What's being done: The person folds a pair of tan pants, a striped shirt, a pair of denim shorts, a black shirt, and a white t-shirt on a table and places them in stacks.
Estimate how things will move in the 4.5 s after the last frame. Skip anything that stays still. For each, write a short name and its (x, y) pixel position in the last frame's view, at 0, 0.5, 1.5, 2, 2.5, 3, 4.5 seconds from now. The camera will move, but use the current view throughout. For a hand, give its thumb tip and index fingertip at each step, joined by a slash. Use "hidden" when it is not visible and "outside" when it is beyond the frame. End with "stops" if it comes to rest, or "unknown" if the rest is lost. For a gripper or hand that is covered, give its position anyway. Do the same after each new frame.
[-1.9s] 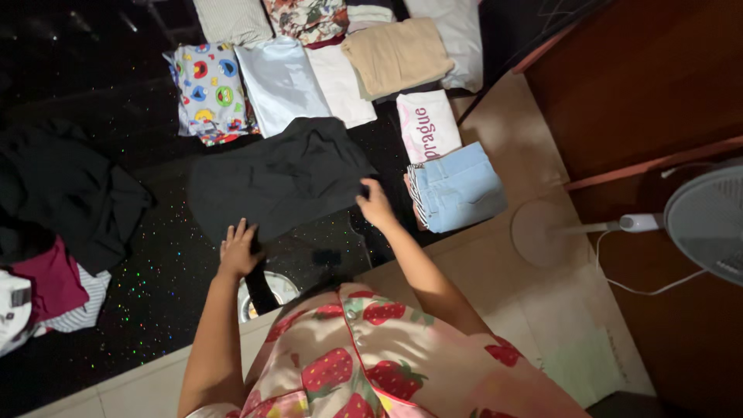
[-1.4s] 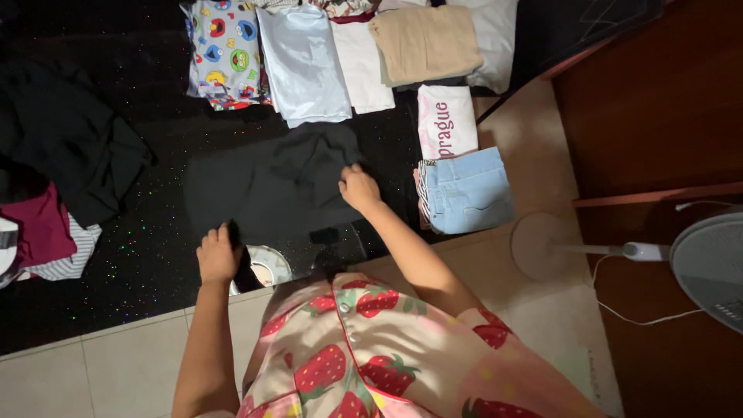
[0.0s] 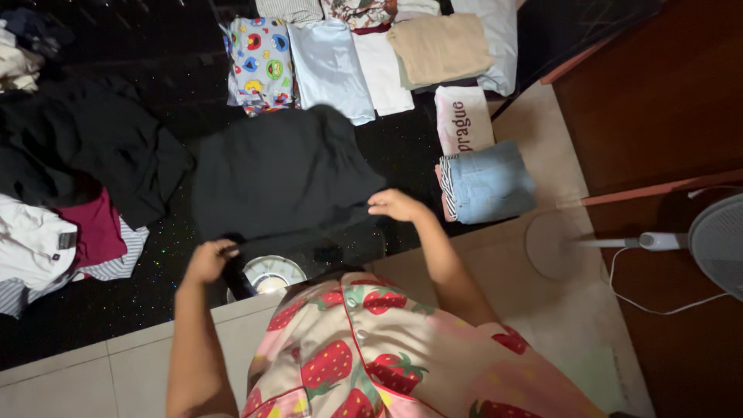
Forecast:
black shirt with silver logo: (282, 174) (294, 185) (291, 136) (295, 203) (305, 207) (318, 208) (315, 220)
left hand: (234, 252)/(234, 242) (246, 235)/(223, 223) (173, 185)/(165, 189) (218, 274)/(208, 264) (318, 223)/(318, 211) (325, 241)/(328, 226) (219, 231)/(228, 221)
right hand: (369, 212)/(368, 205) (366, 188)/(373, 182) (388, 131)/(392, 125) (384, 216)/(389, 213) (342, 180)/(343, 169) (377, 198)/(374, 201) (397, 219)/(398, 214)

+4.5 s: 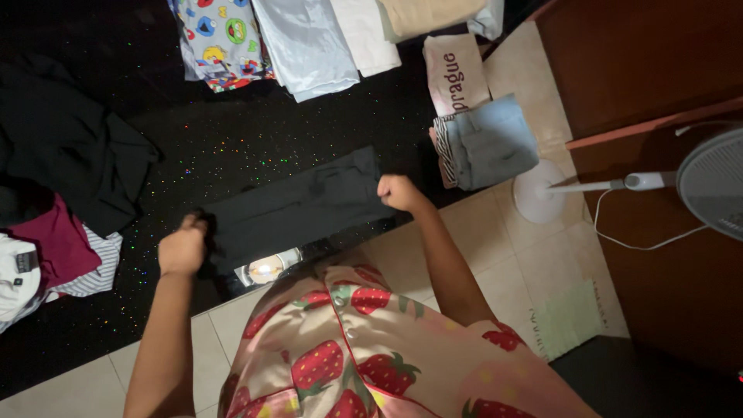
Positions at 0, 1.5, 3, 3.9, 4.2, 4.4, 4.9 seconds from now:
black shirt with silver logo: (296, 211) (227, 235) (373, 185) (393, 218) (302, 240) (279, 230) (289, 229)
left hand: (196, 237)/(203, 226) (215, 245)/(215, 235) (310, 198)/(351, 210) (315, 218)/(332, 198) (238, 245)/(247, 225) (220, 254)/(219, 239) (291, 236)/(285, 217)
right hand: (382, 199)/(382, 194) (257, 235)/(250, 204) (391, 207)/(416, 166) (426, 227)/(427, 189) (349, 232)/(354, 189) (324, 226)/(322, 193) (332, 235)/(322, 200)

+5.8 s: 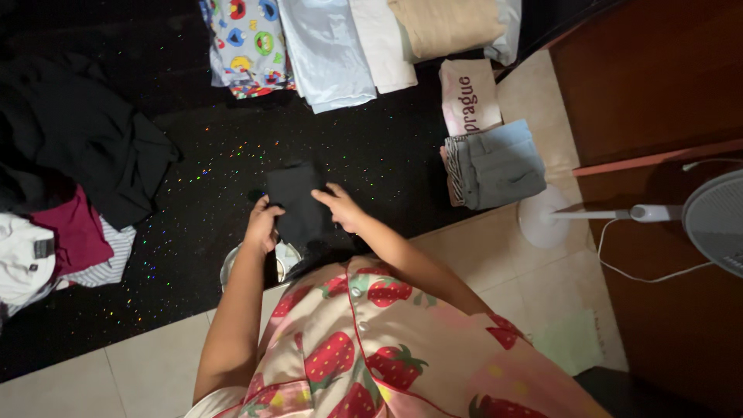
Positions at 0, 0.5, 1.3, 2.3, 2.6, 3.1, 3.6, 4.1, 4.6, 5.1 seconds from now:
black shirt with silver logo: (297, 204) (325, 187) (393, 123) (453, 76) stops
white t-shirt with colorful print: (23, 258) (23, 258) (23, 258) (23, 258) (23, 258) (23, 258) (23, 258) outside outside outside
left hand: (282, 211)/(279, 195) (320, 199)/(324, 165) (409, 81)/(407, 90) (338, 163)/(333, 151) (263, 268)/(252, 255) (149, 402)/(144, 389) (18, 356)/(15, 343) outside outside (24, 207)/(30, 172)
right hand: (315, 194)/(321, 185) (346, 172)/(348, 159) (437, 98)/(443, 83) (404, 141)/(394, 134) (328, 194)/(315, 191) (202, 306)/(192, 306) (90, 237)/(80, 230) (38, 186)/(0, 167) (15, 191)/(2, 189) (62, 204)/(64, 182)

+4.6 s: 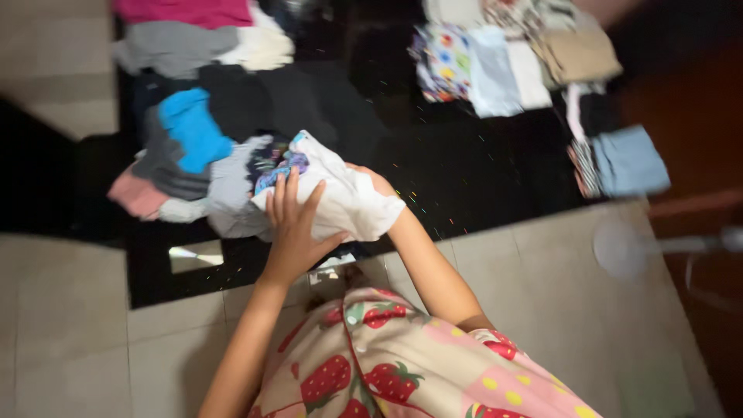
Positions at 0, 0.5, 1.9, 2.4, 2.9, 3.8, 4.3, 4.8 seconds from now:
white t-shirt with colorful print: (337, 194) (396, 185) (474, 201) (480, 202) (474, 205) (480, 197) (470, 205) (477, 209)
left hand: (348, 236)/(321, 183) (385, 184)/(390, 157) (416, 222)/(398, 197) (414, 214)/(405, 192) (408, 206)/(401, 194) (483, 210)/(483, 188) (442, 184)/(442, 170) (486, 186)/(483, 179)
right hand: (351, 172)/(333, 168) (408, 187)/(394, 170) (524, 212)/(528, 186) (549, 191)/(559, 181) (557, 192)/(564, 198) (561, 206)/(557, 206) (557, 175)/(573, 167) (574, 180)/(575, 174)

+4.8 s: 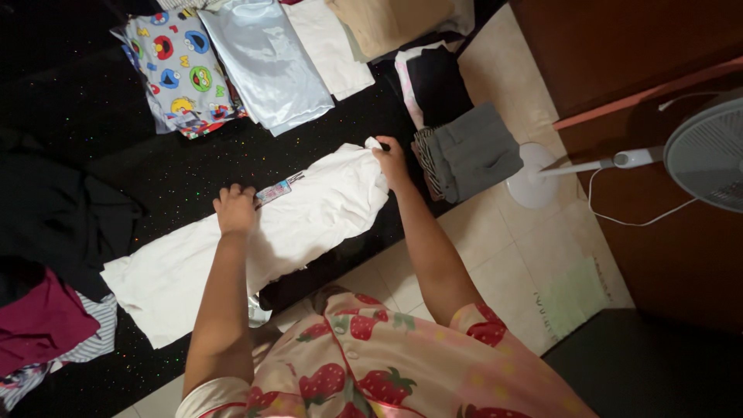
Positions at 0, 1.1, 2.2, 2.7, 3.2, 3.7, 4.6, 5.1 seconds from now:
white t-shirt with colorful print: (255, 235) (245, 233) (242, 261) (244, 260) (248, 254) (243, 247) (246, 254) (248, 252)
left hand: (258, 203)/(254, 194) (107, 257)/(99, 252) (320, 220)/(301, 193) (318, 224)/(303, 202) (325, 239)/(320, 216) (283, 252)/(261, 239) (336, 235)/(326, 201) (330, 228)/(328, 213)
right hand: (373, 149)/(376, 139) (261, 218)/(253, 192) (364, 174)/(364, 168) (359, 210)/(363, 204) (362, 219)/(358, 210) (371, 210)/(374, 204) (350, 205)/(352, 202) (361, 214)/(363, 207)

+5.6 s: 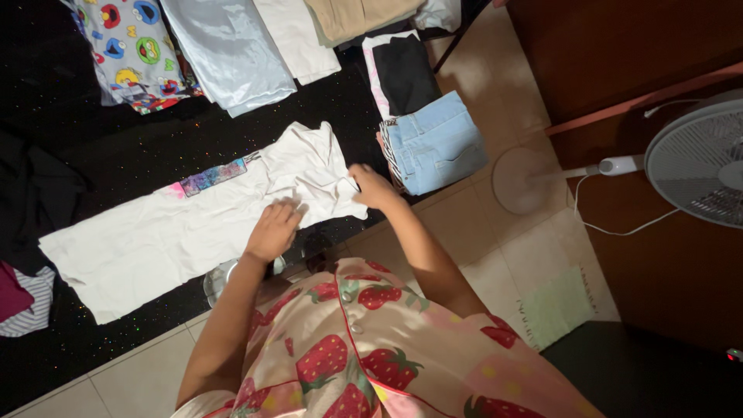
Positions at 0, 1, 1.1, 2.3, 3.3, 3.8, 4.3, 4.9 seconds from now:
white t-shirt with colorful print: (202, 224) (212, 226) (214, 227) (222, 222) (192, 241) (182, 262) (170, 262) (170, 259)
left hand: (291, 227)/(304, 205) (310, 227)/(298, 193) (295, 217)/(281, 194) (276, 226)/(256, 192) (213, 234)/(205, 212) (155, 284)/(141, 267) (152, 297)/(141, 285) (164, 305)/(141, 267)
right hand: (357, 197)/(353, 177) (360, 166)/(358, 157) (339, 163)/(336, 155) (338, 141)/(334, 140) (296, 177)/(282, 162) (204, 297)/(186, 273) (180, 303)/(168, 291) (191, 263)/(187, 231)

